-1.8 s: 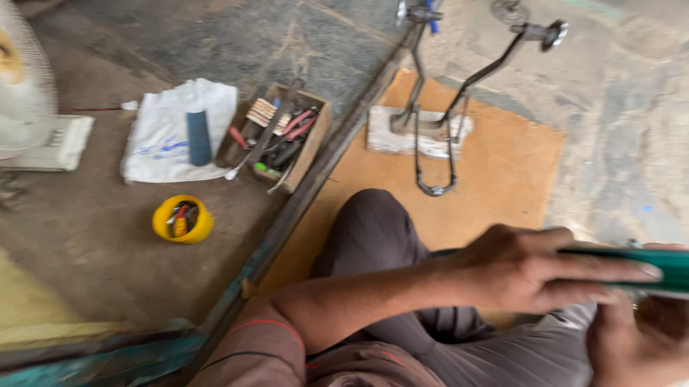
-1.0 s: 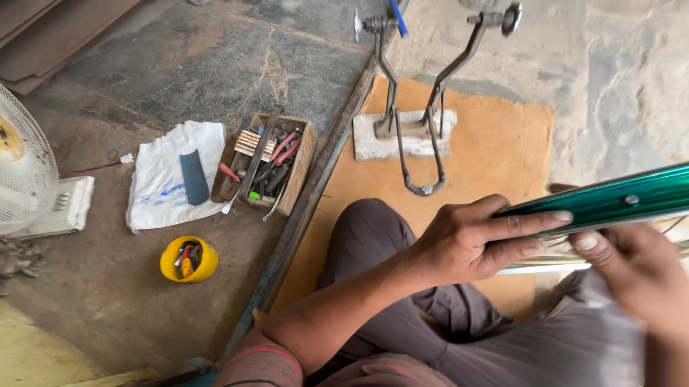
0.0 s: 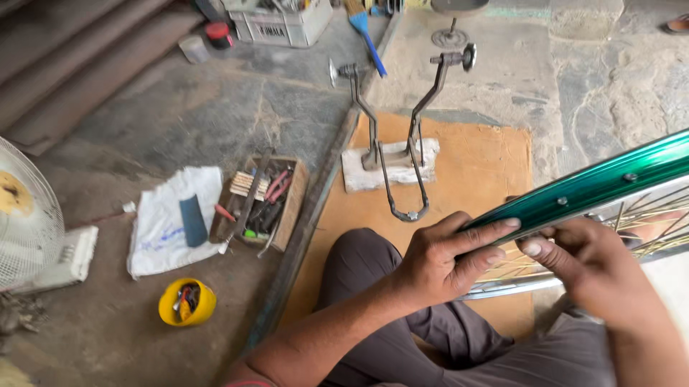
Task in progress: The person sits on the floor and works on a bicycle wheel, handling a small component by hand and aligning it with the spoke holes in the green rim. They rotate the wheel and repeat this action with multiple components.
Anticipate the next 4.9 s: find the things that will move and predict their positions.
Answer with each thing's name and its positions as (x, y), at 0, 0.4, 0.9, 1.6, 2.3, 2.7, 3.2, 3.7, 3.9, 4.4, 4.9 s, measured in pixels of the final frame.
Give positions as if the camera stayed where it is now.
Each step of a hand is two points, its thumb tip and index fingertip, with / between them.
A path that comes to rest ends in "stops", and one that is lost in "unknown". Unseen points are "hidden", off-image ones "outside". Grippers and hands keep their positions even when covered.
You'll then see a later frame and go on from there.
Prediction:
green-rimmed spoked bicycle wheel: (614, 204) (636, 205) (640, 209) (687, 213) outside outside outside outside outside (682, 228) (665, 235)
small round metal spoke wrench: (540, 233) (576, 242) (635, 256) hidden hidden hidden hidden (579, 263) (568, 258) (543, 248) (522, 249)
left hand: (502, 253)/(510, 220) (545, 261)/(553, 223) (518, 263)/(537, 220) (540, 270)/(560, 227) (607, 309)/(643, 264) (595, 301)/(626, 258) (585, 310)/(613, 267) (540, 286)/(559, 246) (539, 287)/(558, 248) (523, 264)/(540, 230) (499, 258)/(513, 229)
right hand: (529, 244)/(530, 245) (546, 222)/(572, 222) (611, 259)/(629, 244) (533, 233)/(552, 221) (589, 241)/(611, 222) (564, 254)/(588, 241) (559, 294)/(555, 263) (561, 269)/(581, 239) (556, 260)/(521, 248) (517, 224)/(528, 216) (519, 234)/(543, 238)

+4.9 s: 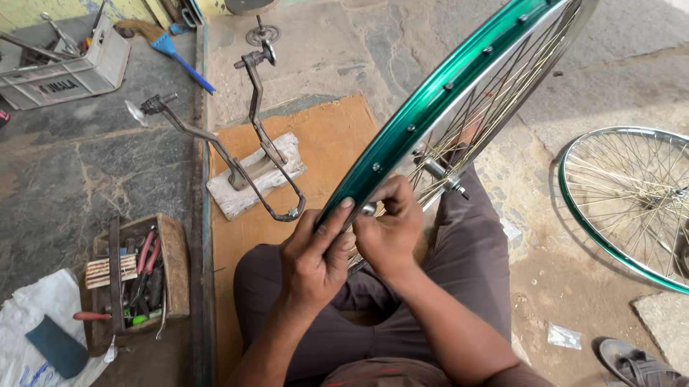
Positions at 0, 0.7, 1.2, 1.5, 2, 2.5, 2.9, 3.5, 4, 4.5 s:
green-rimmed spoked bicycle wheel: (441, 151) (438, 140) (443, 112) (445, 130) (445, 143) (440, 155) (435, 150) (435, 138) (435, 132) (432, 143)
small round metal spoke wrench: (368, 209) (349, 200) (395, 148) (412, 173) (376, 185) (364, 187) (351, 175) (361, 174) (380, 140) (353, 154)
left hand: (346, 232)/(342, 202) (332, 220)/(330, 187) (359, 204)/(354, 166) (359, 209)/(358, 166) (360, 213)/(356, 171) (356, 214)/(352, 174) (342, 214)/(334, 172) (347, 216)/(341, 176) (352, 225)/(340, 188) (337, 202)/(328, 160)
right hand: (360, 198)/(378, 192) (351, 209)/(353, 198) (390, 147)/(387, 138) (406, 179)/(418, 159) (391, 180)/(374, 161) (359, 199)/(349, 175) (360, 174)/(365, 142) (355, 201)/(335, 189) (377, 153)/(369, 134) (366, 159)/(351, 143)

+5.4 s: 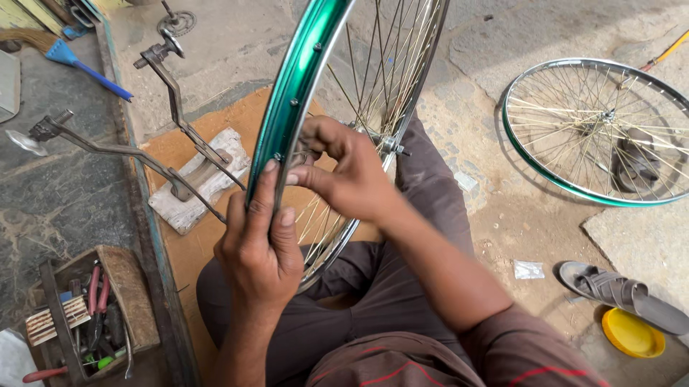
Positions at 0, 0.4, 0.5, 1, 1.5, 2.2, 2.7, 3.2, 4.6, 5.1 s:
green-rimmed spoked bicycle wheel: (361, 118) (356, 116) (348, 118) (359, 120) (353, 113) (385, 119) (389, 120) (389, 108) (381, 116) (392, 117)
small round metal spoke wrench: (300, 157) (307, 171) (300, 162) (300, 167) (350, 118) (280, 156) (295, 147) (302, 150) (345, 162) (305, 179)
left hand: (294, 211)/(278, 169) (291, 216)/(274, 174) (292, 215)/(274, 173) (288, 214)/(272, 173) (297, 210)/(275, 166) (268, 202)/(257, 158) (292, 191)/(278, 147) (291, 194)/(284, 152) (306, 211)/(282, 170) (303, 215)/(282, 175)
right hand: (281, 196)/(275, 166) (315, 178)/(301, 162) (301, 198)/(289, 183) (289, 204)/(278, 180) (333, 138)/(338, 121) (296, 155)/(273, 120) (288, 186)/(272, 158) (303, 174)/(284, 163) (339, 163)/(348, 145) (311, 174)/(303, 161)

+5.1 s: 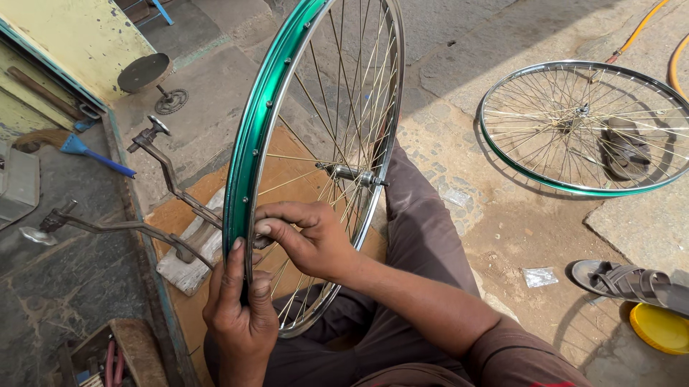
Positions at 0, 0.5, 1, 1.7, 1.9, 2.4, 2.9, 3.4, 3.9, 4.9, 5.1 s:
green-rimmed spoked bicycle wheel: (334, 167) (337, 165) (322, 171) (311, 171) (311, 174) (307, 167) (307, 174) (319, 174) (312, 186) stops
small round metal spoke wrench: (262, 239) (273, 230) (260, 235) (254, 237) (244, 236) (229, 231) (227, 247) (231, 219) (218, 236) (236, 251) (217, 253)
left hand: (263, 274)/(238, 240) (270, 266)/(250, 232) (252, 277)/(232, 242) (246, 273)/(227, 241) (239, 271)/(221, 238) (216, 268)/(199, 234) (218, 282)/(204, 249) (240, 279)/(208, 250) (220, 281)/(196, 246) (226, 304)/(203, 274) (223, 305)/(198, 273)
right hand: (266, 233)/(258, 222) (259, 239)/(253, 235) (251, 271)/(253, 275) (232, 248)/(229, 221) (252, 254)/(233, 235) (235, 245)/(219, 231) (236, 261)/(225, 253) (236, 226)/(234, 217) (228, 237)/(218, 222) (226, 268)/(220, 227) (234, 269)/(209, 246)

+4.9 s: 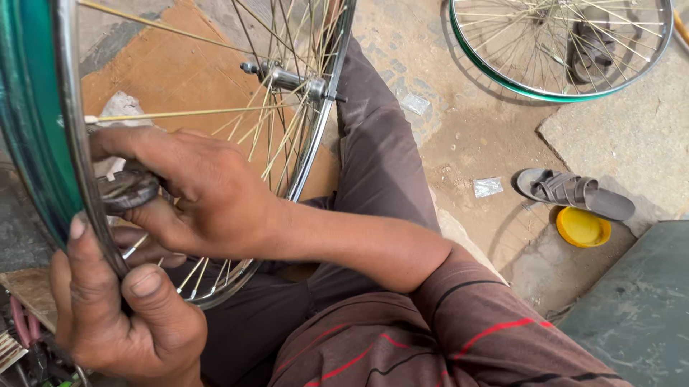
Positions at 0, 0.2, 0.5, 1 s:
green-rimmed spoked bicycle wheel: (248, 86) (247, 84) (241, 67) (242, 94)
small round metal spoke wrench: (127, 188) (96, 191) (132, 173) (139, 162)
left hand: (125, 267)/(73, 227) (119, 270)/(65, 225) (128, 255)/(78, 214) (138, 244)/(94, 191)
right hand: (113, 215)/(85, 150) (131, 215)/(83, 180) (121, 183)/(119, 145) (158, 227)/(110, 181)

